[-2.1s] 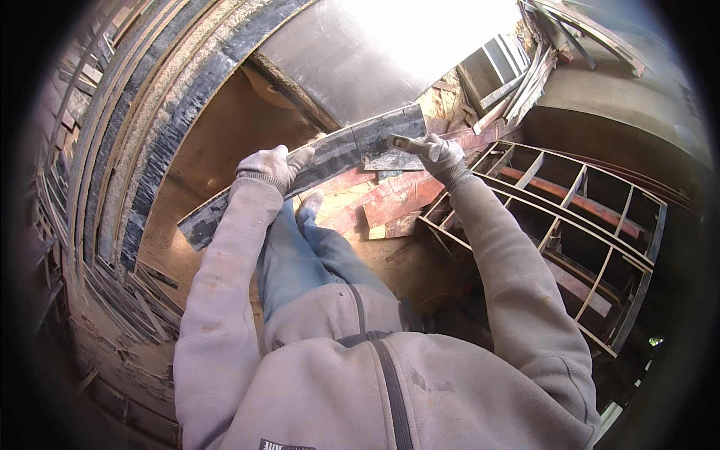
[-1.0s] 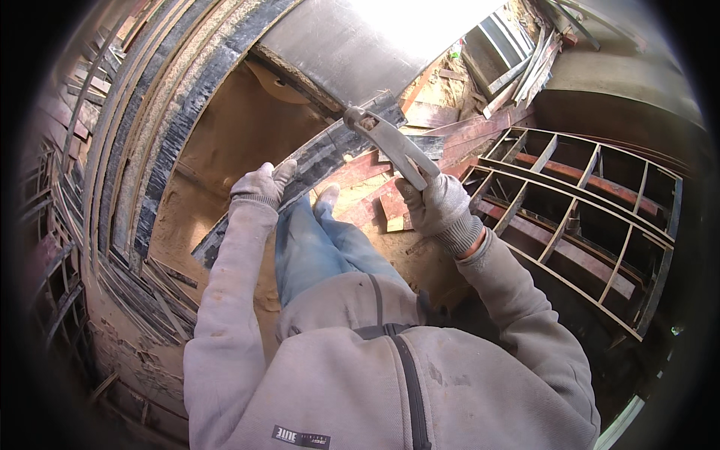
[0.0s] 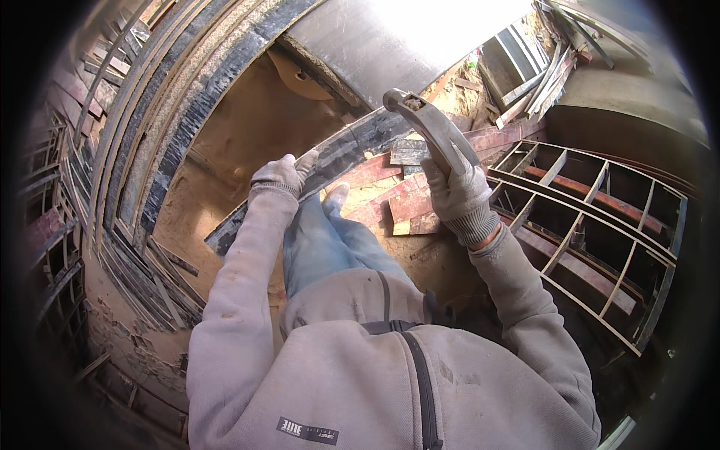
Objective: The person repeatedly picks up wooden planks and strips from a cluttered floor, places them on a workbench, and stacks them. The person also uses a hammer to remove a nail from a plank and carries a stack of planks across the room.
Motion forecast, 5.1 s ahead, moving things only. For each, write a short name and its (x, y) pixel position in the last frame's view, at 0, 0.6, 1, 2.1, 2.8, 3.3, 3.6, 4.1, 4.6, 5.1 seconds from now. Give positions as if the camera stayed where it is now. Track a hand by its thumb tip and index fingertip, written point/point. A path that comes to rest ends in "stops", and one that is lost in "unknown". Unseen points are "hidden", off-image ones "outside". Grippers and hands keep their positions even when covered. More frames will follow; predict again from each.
claw hammer with wooden handle: (431, 130) (417, 135) (486, 160) (235, 144) (192, 302) hidden hidden hidden hidden hidden
short plywood plank, one pale face and one dark face: (315, 171) (322, 163) (300, 153) (206, 190) (140, 373) (79, 312) (50, 244) (50, 130) hidden hidden
left hand: (316, 155)/(290, 171) (316, 150)/(294, 172) (281, 165)/(288, 187) (221, 347)/(251, 302) (177, 392)/(163, 359) (83, 320)/(78, 300) (69, 276)/(71, 248) (60, 198)/(63, 179) unknown
right hand: (422, 161)/(429, 154) (408, 162)/(417, 155) (522, 190)/(470, 143) unknown

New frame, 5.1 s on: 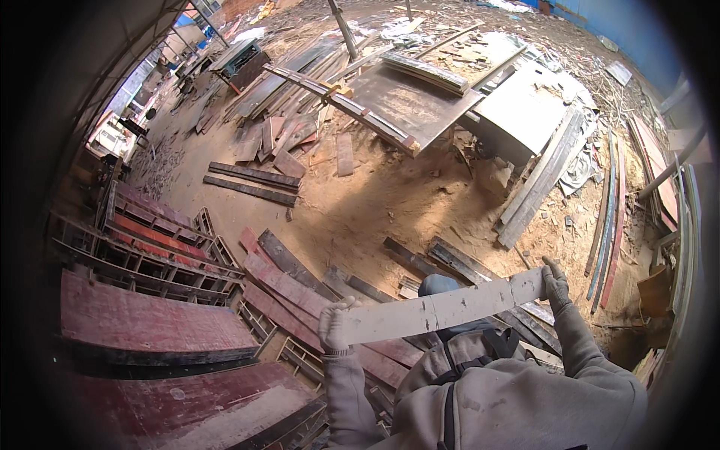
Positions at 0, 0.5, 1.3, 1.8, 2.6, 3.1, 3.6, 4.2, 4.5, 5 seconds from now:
short plywood plank, one pale face and one dark face: (448, 310) (345, 171) (432, 75) (441, 83) (442, 72) hidden hidden hidden hidden (447, 69)
stack of long dark plywood strips: (252, 183) (252, 183) (252, 183) (252, 183) (252, 183) (252, 183) (307, 198) (277, 198) (247, 172) (262, 163)
left hand: (335, 308)/(339, 305) (273, 175)/(273, 169) (295, 158)/(292, 163) (289, 186)/(288, 190) (297, 193)/(294, 198) (296, 232)/(296, 236) (311, 226)/(315, 235) (291, 200)/(299, 213) (275, 177)/(282, 188) (268, 189)/(290, 184)
right hand: (545, 265)/(543, 258) (396, 198)/(400, 163) (454, 95)/(461, 73) (454, 97)/(464, 81) (447, 77)/(458, 71) (302, 182)/(312, 178) (317, 193)/(325, 195) (290, 196)/(301, 202) (272, 173)/(280, 176) (299, 168)/(320, 158)

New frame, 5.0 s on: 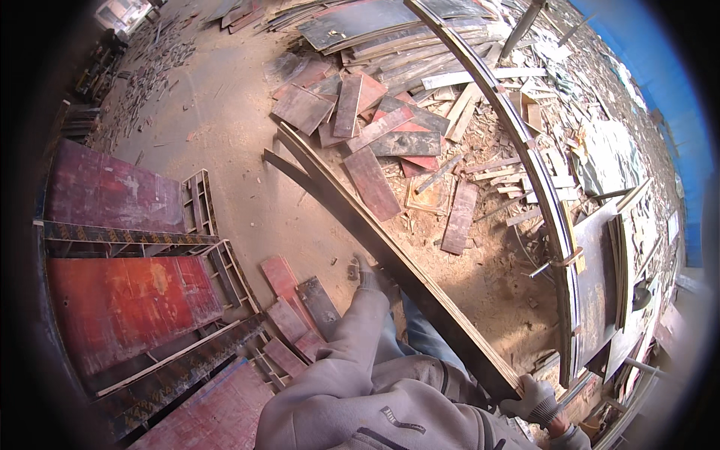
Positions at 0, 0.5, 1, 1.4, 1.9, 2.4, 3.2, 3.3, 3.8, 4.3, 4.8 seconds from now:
stack of long dark plywood strips: (388, 256) (437, 327) (494, 350) (552, 327) (599, 315) (610, 307) (566, 274) (563, 270) (561, 263) (571, 247) (549, 226)
left hand: (353, 254)/(389, 256) (383, 277)/(420, 270) (457, 294)/(480, 302) (569, 272)/(573, 270) (592, 201)/(599, 220) (588, 266)/(580, 275) (577, 291)/(594, 287) (576, 288)/(592, 284) (572, 295)/(589, 289) (584, 293)/(598, 289) (583, 296)/(598, 293)
right hand: (502, 407)/(522, 388) outside/(527, 448) outside/(541, 447) (552, 434)/(573, 431) (601, 409)/(601, 416) (584, 418)/(576, 422) (587, 350)/(574, 343) (585, 346)/(573, 339) (584, 355)/(575, 340) (592, 339)/(580, 331) (595, 350)/(588, 342)

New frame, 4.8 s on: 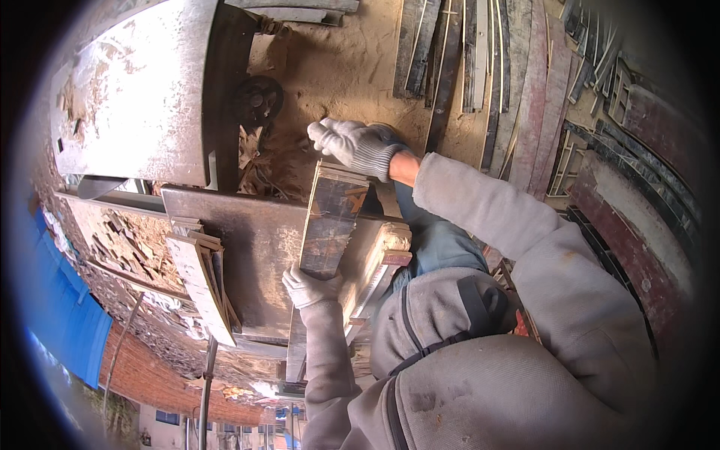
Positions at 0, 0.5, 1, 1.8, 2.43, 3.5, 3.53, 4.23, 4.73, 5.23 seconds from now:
stack of long dark plywood strips: (315, 276) (334, 306) (336, 300) (336, 292) (308, 286) (218, 265) (217, 265) (184, 262) (179, 260) (177, 263)
sliding saw table with ruler fence: (259, 270) (259, 270) (259, 270) (259, 270) (265, 257) (183, 235) (182, 234) (156, 227) stops
left hand: (332, 272)/(299, 264) (360, 263)/(324, 252) (354, 274)/(332, 266) (346, 297)/(320, 291) (335, 263)/(294, 264) (247, 246)/(204, 246) (245, 246)/(203, 246) (211, 246)/(172, 244) (205, 243)/(168, 244) (204, 247)/(168, 246)
right hand: (305, 129)/(311, 141) (360, 199)/(335, 204) (402, 161)/(356, 168) (365, 224)/(333, 223) (330, 227)/(293, 220) (222, 213)/(188, 203) (220, 213)/(186, 203) (185, 209)/(155, 204) stops

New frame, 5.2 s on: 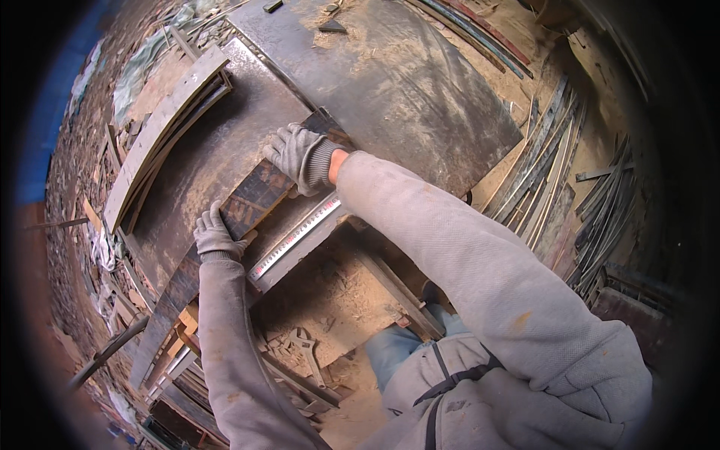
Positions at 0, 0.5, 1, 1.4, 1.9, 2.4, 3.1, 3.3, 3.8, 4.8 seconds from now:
stack of long dark plywood strips: (219, 227) (214, 215) (209, 212) (243, 270) (342, 356) (400, 384) (330, 421) outside (514, 362) (494, 291)
sliding saw table with ruler fence: (212, 169) (207, 159) (207, 154) (235, 196) (304, 294) (326, 316) stops
left hand: (250, 241)/(216, 201) (244, 226)/(209, 188) (242, 221)/(208, 184) (285, 266)/(243, 231) (437, 308)/(395, 271) (350, 385)/(360, 349) outside outside (482, 401)/(438, 395) (418, 352)/(392, 341)
right hand: (297, 188)/(271, 148) (287, 175)/(263, 134) (284, 173)/(260, 129) (329, 216)/(299, 178) (506, 263)/(496, 241) (623, 274)/(634, 267) (502, 348)/(497, 323) outside/(515, 426) (634, 261)/(610, 238) (595, 182)/(576, 180)

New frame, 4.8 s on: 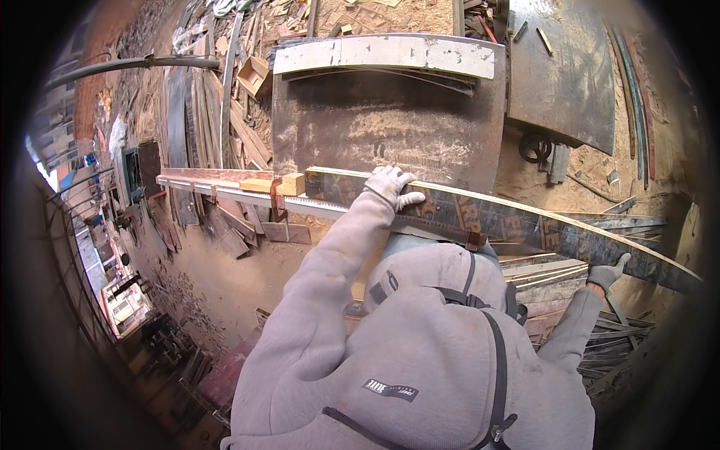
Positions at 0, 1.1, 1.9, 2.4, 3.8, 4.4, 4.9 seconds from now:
stack of long dark plywood strips: (506, 223) (509, 216) (526, 84) (515, 50) (523, 57) (516, 49) (516, 44)
sliding saw table with ruler fence: (388, 129) (388, 129) (401, 11) outside outside outside outside
left hand: (420, 199)/(409, 177) (408, 200)/(407, 171) (418, 58)/(413, 42) (407, 30)/(402, 18) (431, 42)/(429, 22) (426, 31)/(424, 16) (429, 26)/(426, 13)
right hand: (627, 253)/(617, 239) (600, 241)/(591, 234) (612, 128)/(595, 138) (566, 87)/(564, 50) (581, 97)/(575, 72) (580, 89)/(572, 61) (578, 84)/(571, 55)

